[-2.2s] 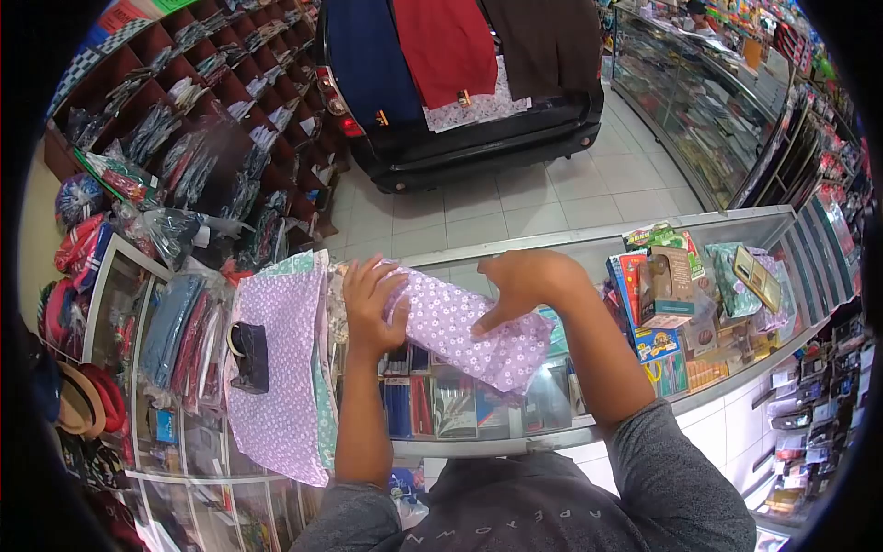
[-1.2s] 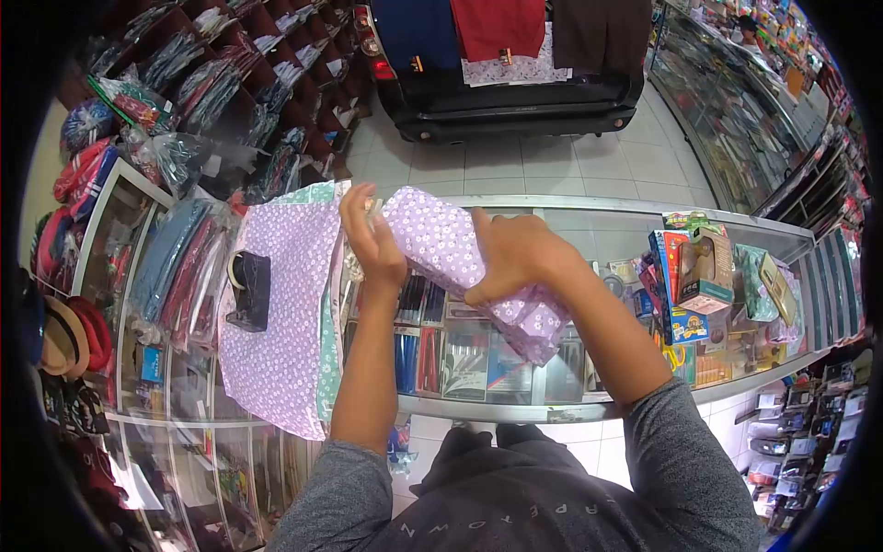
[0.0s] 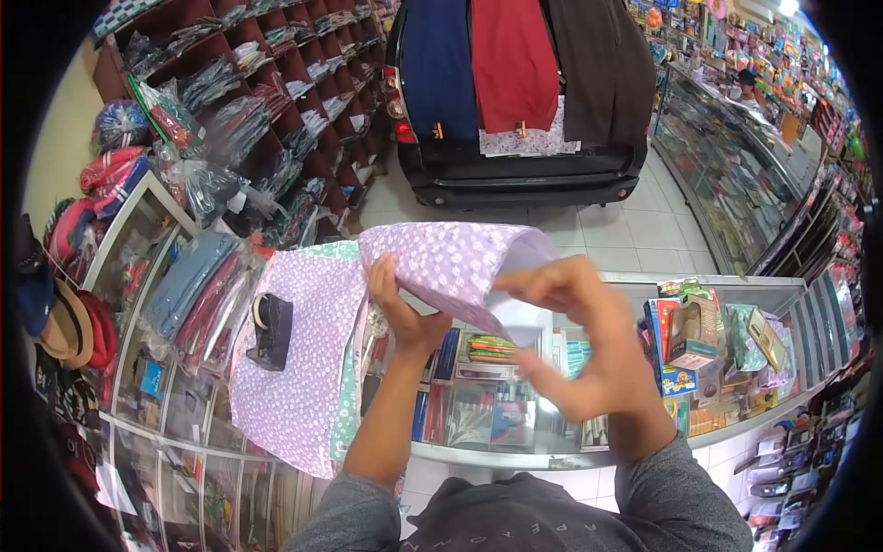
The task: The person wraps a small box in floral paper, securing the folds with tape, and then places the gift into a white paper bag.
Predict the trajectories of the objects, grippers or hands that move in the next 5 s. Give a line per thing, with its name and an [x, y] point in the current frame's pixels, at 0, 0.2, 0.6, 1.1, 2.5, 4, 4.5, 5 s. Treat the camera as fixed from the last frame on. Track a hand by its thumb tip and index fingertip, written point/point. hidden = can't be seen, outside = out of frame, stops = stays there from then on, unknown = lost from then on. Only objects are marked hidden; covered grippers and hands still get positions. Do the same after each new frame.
box wrapped in lilac floral paper: [444, 268] [447, 269] [447, 252] [430, 271] [389, 250] [476, 251] [477, 227] [446, 215]
left hand: [455, 287]/[393, 260] [454, 287]/[398, 269] [369, 287]/[413, 244] [372, 281]/[411, 252] [404, 295]/[383, 249] [453, 308]/[377, 159] [452, 276]/[417, 159] [436, 266]/[372, 150]
right hand: [509, 366]/[530, 286] [472, 362]/[493, 287] [474, 326]/[459, 295] [455, 393]/[464, 351] [534, 447]/[536, 387] [534, 314]/[544, 199] [548, 279]/[551, 264] [516, 270]/[560, 169]

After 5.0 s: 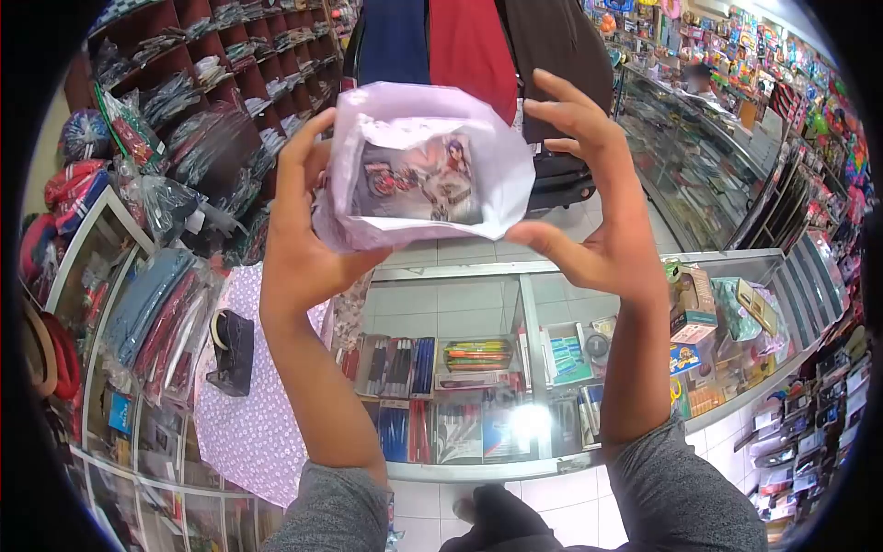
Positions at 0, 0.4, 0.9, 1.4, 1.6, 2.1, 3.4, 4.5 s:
box wrapped in lilac floral paper: [421, 172] [465, 230] [452, 221] [444, 171] [451, 165] [450, 176] [449, 190] [455, 202]
left hand: [410, 242]/[334, 112] [445, 270]/[441, 139] [427, 256]/[421, 161] [430, 248]/[366, 128] [434, 249]/[354, 125] [391, 227]/[295, 143] [462, 258]/[337, 114] [449, 284]/[304, 101]
right hand: [507, 232]/[549, 107] [524, 183]/[517, 171] [509, 192]/[501, 167] [492, 299]/[569, 78] [479, 260]/[601, 79] [475, 242]/[600, 107] [533, 236]/[550, 197] [628, 120]/[610, 103]

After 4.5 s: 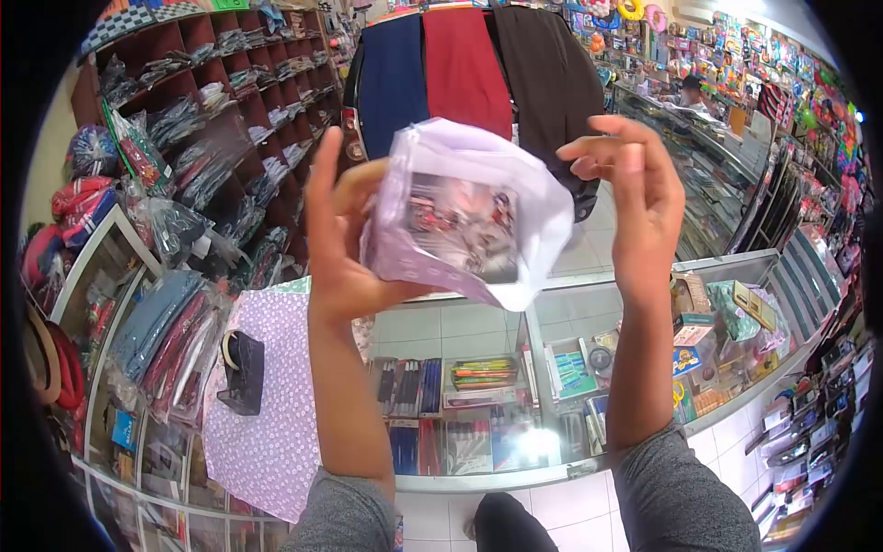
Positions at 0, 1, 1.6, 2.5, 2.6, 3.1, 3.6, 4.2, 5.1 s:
box wrapped in lilac floral paper: [462, 221] [444, 205] [450, 255] [439, 184] [442, 190] [439, 198] [444, 200] [465, 200] [454, 286]
left hand: [458, 295]/[326, 131] [448, 270]/[337, 131] [452, 302]/[381, 135] [441, 244]/[319, 179] [428, 254]/[307, 196] [428, 243]/[338, 191] [450, 244]/[372, 190] [429, 273]/[331, 133] [386, 247]/[388, 232]
right hand: [608, 140]/[593, 127] [521, 271]/[526, 246] [528, 289]/[528, 281] [479, 276]/[555, 147] [486, 277]/[547, 156] [488, 274]/[522, 163] [495, 264]/[492, 173] [507, 270]/[508, 195] [496, 321]/[464, 272]

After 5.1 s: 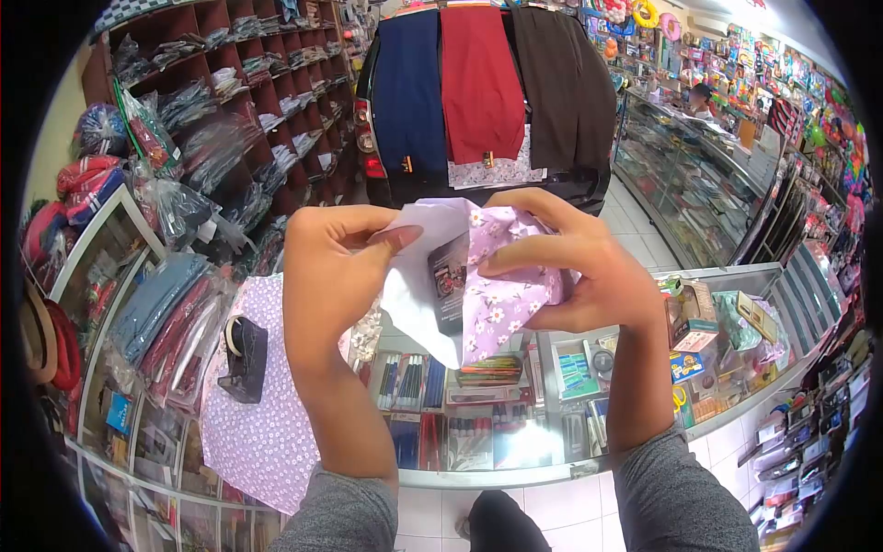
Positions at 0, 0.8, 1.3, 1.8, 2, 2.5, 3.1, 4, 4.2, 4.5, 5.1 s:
box wrapped in lilac floral paper: [476, 279] [528, 188] [519, 181] [491, 209] [474, 205] [516, 182] [528, 172] [516, 187] [499, 206] [468, 217] [469, 210]
left hand: [409, 236]/[411, 221] [504, 274]/[452, 136] [507, 263]/[432, 150] [489, 310]/[463, 266] [453, 258]/[449, 243] [458, 248]/[347, 124] [515, 280]/[447, 154] [462, 266]/[400, 139] [430, 211]/[405, 173] [403, 214]/[391, 204] [387, 188]/[373, 179]
right hand: [517, 315]/[490, 264] [550, 246]/[570, 157] [542, 247]/[559, 169] [510, 261]/[505, 203] [492, 268]/[492, 212] [521, 242]/[565, 162] [521, 249]/[576, 175] [518, 259]/[548, 187] [515, 260]/[514, 211] [499, 261]/[490, 226] [496, 260]/[491, 218]

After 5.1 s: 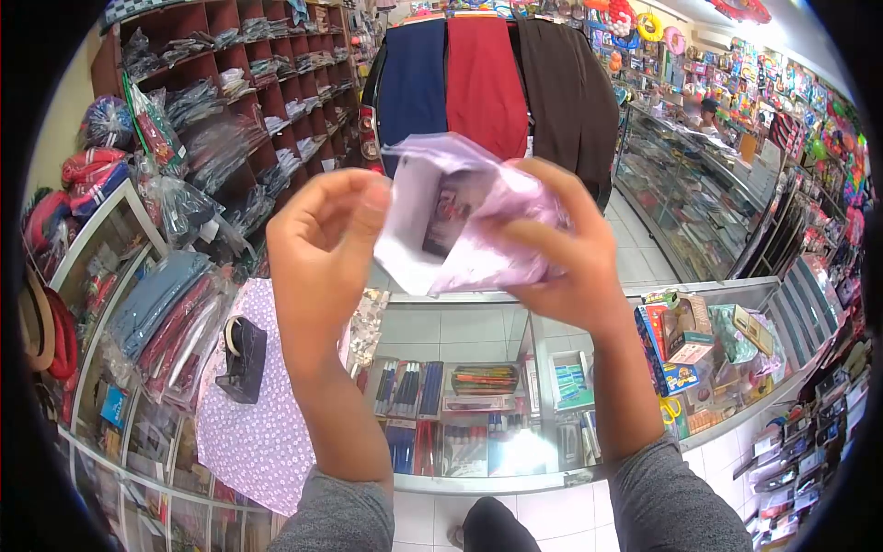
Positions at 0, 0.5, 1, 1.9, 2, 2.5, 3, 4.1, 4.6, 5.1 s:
box wrapped in lilac floral paper: [472, 221] [511, 213] [524, 200] [510, 209] [512, 209] [491, 229] [486, 236] [494, 259] [493, 255] [498, 250]
left hand: [393, 197]/[379, 187] [499, 287]/[439, 146] [506, 263]/[441, 159] [508, 286]/[468, 185] [475, 281]/[450, 178] [453, 237]/[406, 156] [446, 222]/[453, 165] [435, 338]/[454, 241] [493, 301]/[480, 258] [452, 315]/[426, 248]
right hand: [496, 270]/[493, 229] [523, 254]/[559, 172] [523, 255]/[566, 173] [515, 283]/[538, 218] [518, 279]/[543, 216] [508, 295]/[519, 243] [508, 294]/[516, 244] [507, 296]/[554, 236] [513, 308]/[517, 244] [511, 302]/[520, 250]

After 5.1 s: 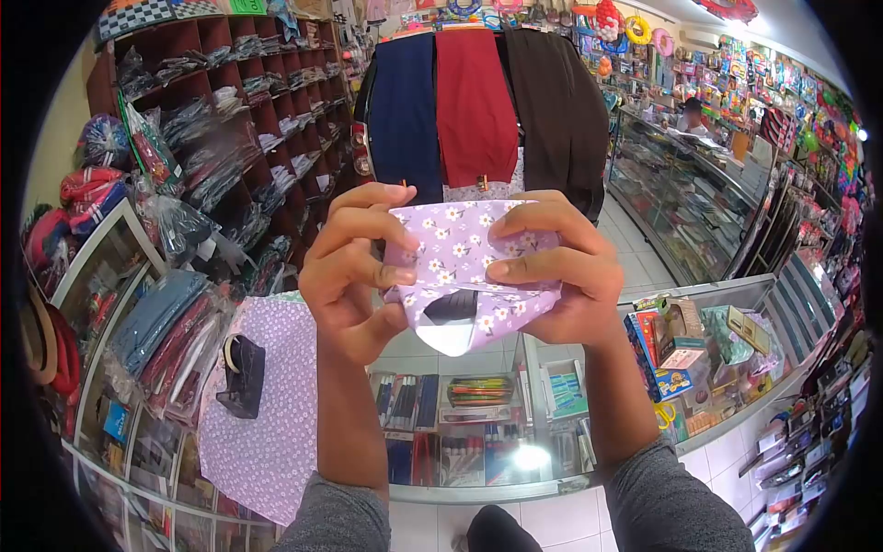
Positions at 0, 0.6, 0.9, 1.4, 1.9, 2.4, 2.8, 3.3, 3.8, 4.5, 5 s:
box wrapped in lilac floral paper: [472, 270] [469, 255] [472, 251] [481, 266] [463, 281] [456, 272] [472, 232] [479, 250] [480, 257] [501, 241] [490, 246]
left hand: [428, 335]/[403, 272] [416, 258]/[396, 247] [422, 254]/[393, 239] [384, 300]/[399, 244] [430, 288]/[416, 217] [411, 211]/[408, 204] [431, 329]/[417, 230] [453, 237]/[441, 244] [442, 229]/[449, 236] [504, 301]/[460, 198] [447, 237]/[451, 204]
right hand: [489, 319]/[493, 270] [486, 296]/[487, 261] [483, 295]/[486, 263] [518, 295]/[507, 264] [492, 307]/[512, 219] [481, 311]/[510, 235] [495, 283]/[501, 239] [494, 273]/[518, 246] [522, 233]/[533, 255] [560, 226]/[558, 247] [525, 239]/[547, 256]

